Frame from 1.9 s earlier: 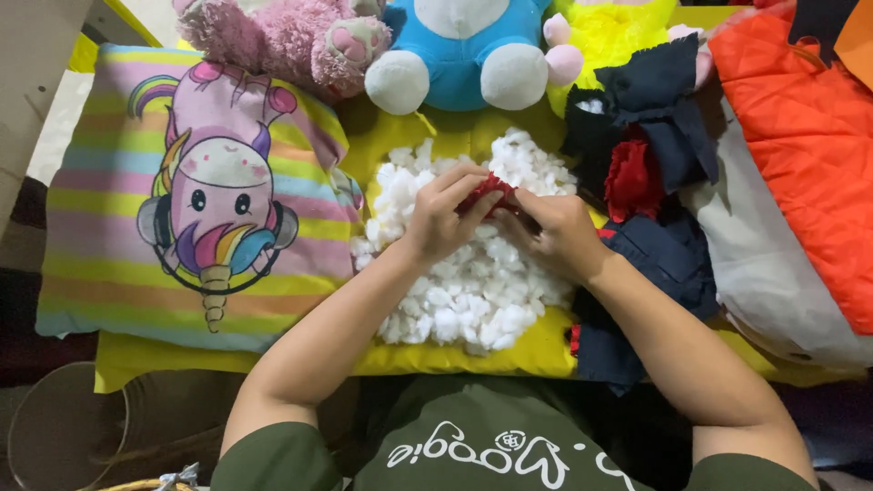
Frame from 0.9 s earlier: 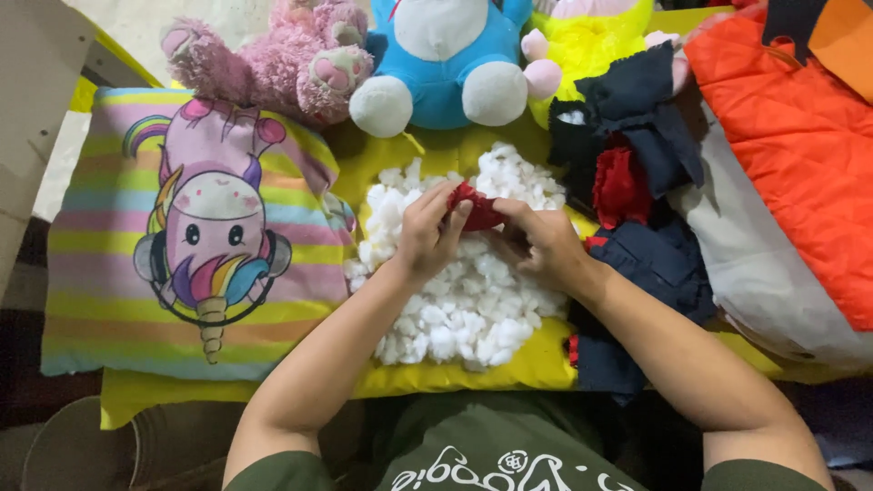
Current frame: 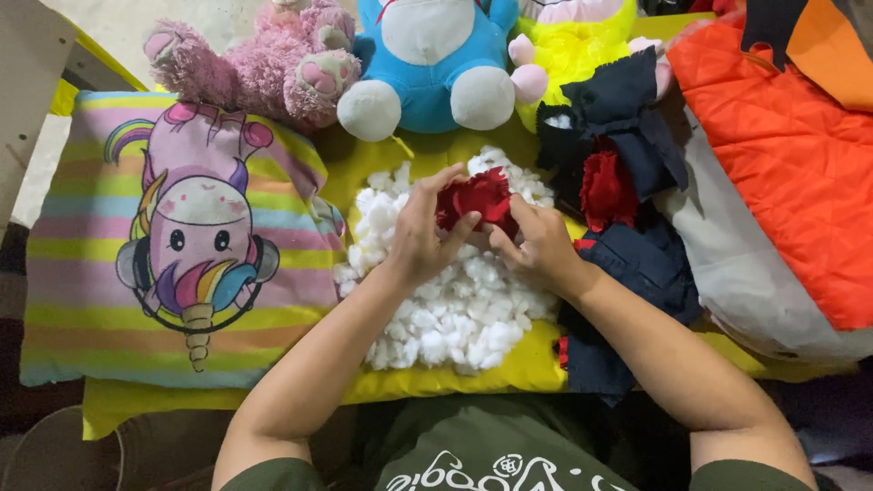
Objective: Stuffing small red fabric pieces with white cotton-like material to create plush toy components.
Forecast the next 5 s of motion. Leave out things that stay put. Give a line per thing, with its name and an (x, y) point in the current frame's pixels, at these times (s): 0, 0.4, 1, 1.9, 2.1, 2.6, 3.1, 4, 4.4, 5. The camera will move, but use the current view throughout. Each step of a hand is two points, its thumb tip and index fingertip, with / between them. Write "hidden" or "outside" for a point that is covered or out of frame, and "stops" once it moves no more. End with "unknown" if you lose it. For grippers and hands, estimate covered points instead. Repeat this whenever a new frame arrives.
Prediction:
small red fabric pouch: (476, 202) (479, 199) (491, 195) (492, 167) (448, 141) (406, 101) (403, 127) (531, 176) (450, 136) (415, 189)
left hand: (479, 212)/(458, 164) (404, 204)/(436, 234) (389, 204)/(415, 232) (420, 300)/(428, 293) (507, 303)/(494, 301) (541, 217)/(554, 177) (487, 259)/(487, 242) (366, 206)/(379, 196) (401, 182)/(396, 170) (385, 163)/(379, 161)
right hand: (481, 230)/(503, 223) (485, 221)/(507, 224) (491, 217)/(510, 220) (511, 183)/(517, 172) (468, 156)/(474, 148) (418, 95)/(433, 95) (421, 121)/(430, 120) (531, 183)/(560, 178) (457, 139)/(462, 120) (394, 218)/(394, 155)

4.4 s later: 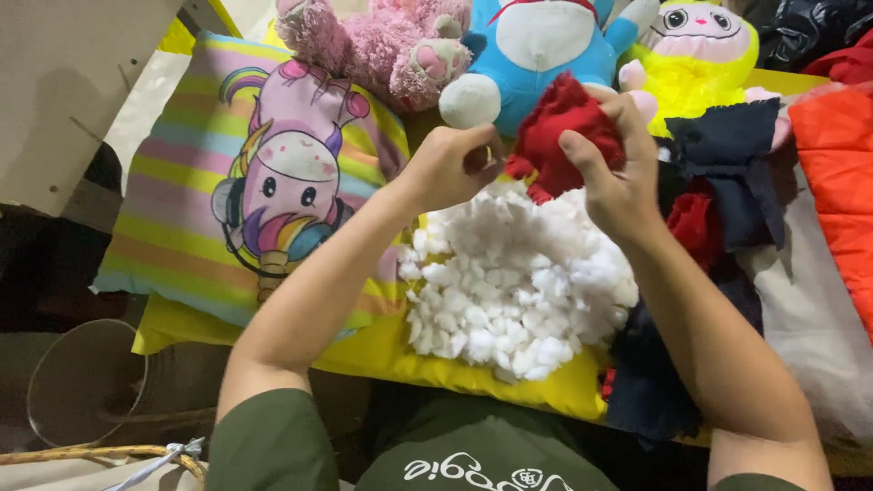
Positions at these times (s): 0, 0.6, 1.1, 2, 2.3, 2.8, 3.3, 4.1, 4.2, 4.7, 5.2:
small red fabric pouch: (563, 136) (501, 183) (512, 181) (508, 180) (509, 187) (509, 179) (508, 183) (507, 182) stops
small white cotton tuft: hidden hidden hidden (502, 155) (507, 166) (498, 162) (497, 176) (498, 174) (496, 178) hidden hidden
left hand: (492, 172)/(492, 160) (485, 150)/(482, 147) (487, 148)/(490, 149) (496, 159)/(505, 143) (491, 174)/(509, 154) (489, 161)/(499, 155) (497, 176)/(500, 178) (495, 182)/(495, 168) (494, 186)/(494, 169) (492, 177)/(495, 173) (484, 175)/(490, 173)
right hand: (569, 141)/(580, 123) (473, 206)/(489, 145) (473, 196)/(510, 143) (478, 196)/(505, 137) (478, 197)/(501, 140) (483, 192)/(508, 135) (487, 196)/(505, 134) (493, 193)/(509, 133) (492, 191)/(507, 131) (490, 192)/(515, 124) (487, 202)/(506, 127)

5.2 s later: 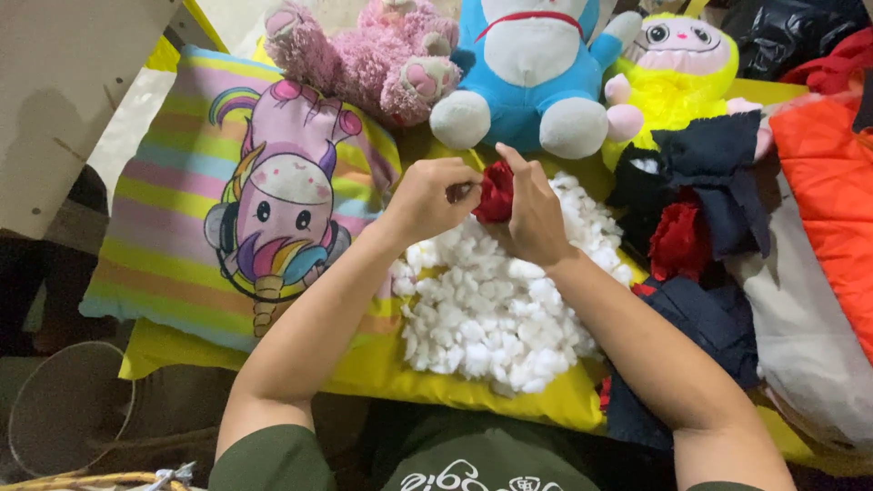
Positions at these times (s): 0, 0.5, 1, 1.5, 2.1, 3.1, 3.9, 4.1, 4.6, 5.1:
small red fabric pouch: (495, 192) (497, 193) (501, 192) (493, 201) (478, 203) (500, 182) stops
left hand: (478, 189)/(483, 188) (484, 187)/(494, 169) (488, 190)/(496, 183) (485, 191)/(482, 171) (488, 194)/(478, 177) (488, 181)/(482, 176) (490, 171)/(480, 171) (489, 169)/(483, 168) (486, 173)/(488, 162) (479, 175)/(482, 146)
right hand: (480, 215)/(499, 143) (476, 210)/(503, 141) (482, 205)/(505, 142) (480, 205)/(489, 153) (474, 218)/(474, 160) (484, 196)/(499, 153) (497, 177)/(514, 161) (504, 174)/(508, 173) (501, 180)/(502, 180) (494, 184)/(499, 184)

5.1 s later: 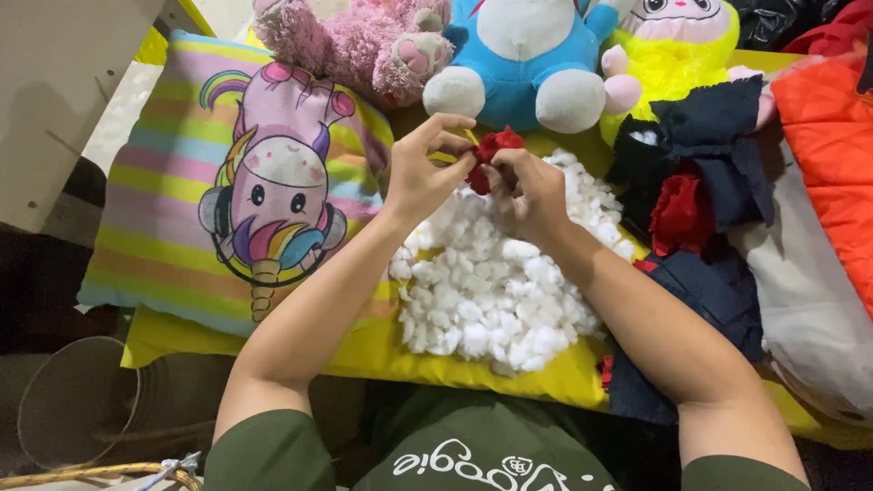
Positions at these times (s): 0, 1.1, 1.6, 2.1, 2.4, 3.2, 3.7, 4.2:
small red fabric pouch: (494, 157) (511, 190) (504, 195) (512, 175) (499, 165) (432, 126) (438, 123) (450, 131)
left hand: (471, 156)/(473, 125) (490, 181)/(504, 164) (488, 202)/(499, 180) (497, 188)/(510, 153) (504, 189)/(502, 146) (423, 135)/(433, 108) (427, 133)/(433, 103) (438, 143)/(444, 111)
right hand: (485, 164)/(491, 165) (507, 201)/(493, 147) (515, 198)/(516, 184) (535, 179)/(527, 170) (533, 169)/(518, 149) (576, 159)/(583, 139) (505, 185)/(486, 158) (490, 207)/(458, 191)

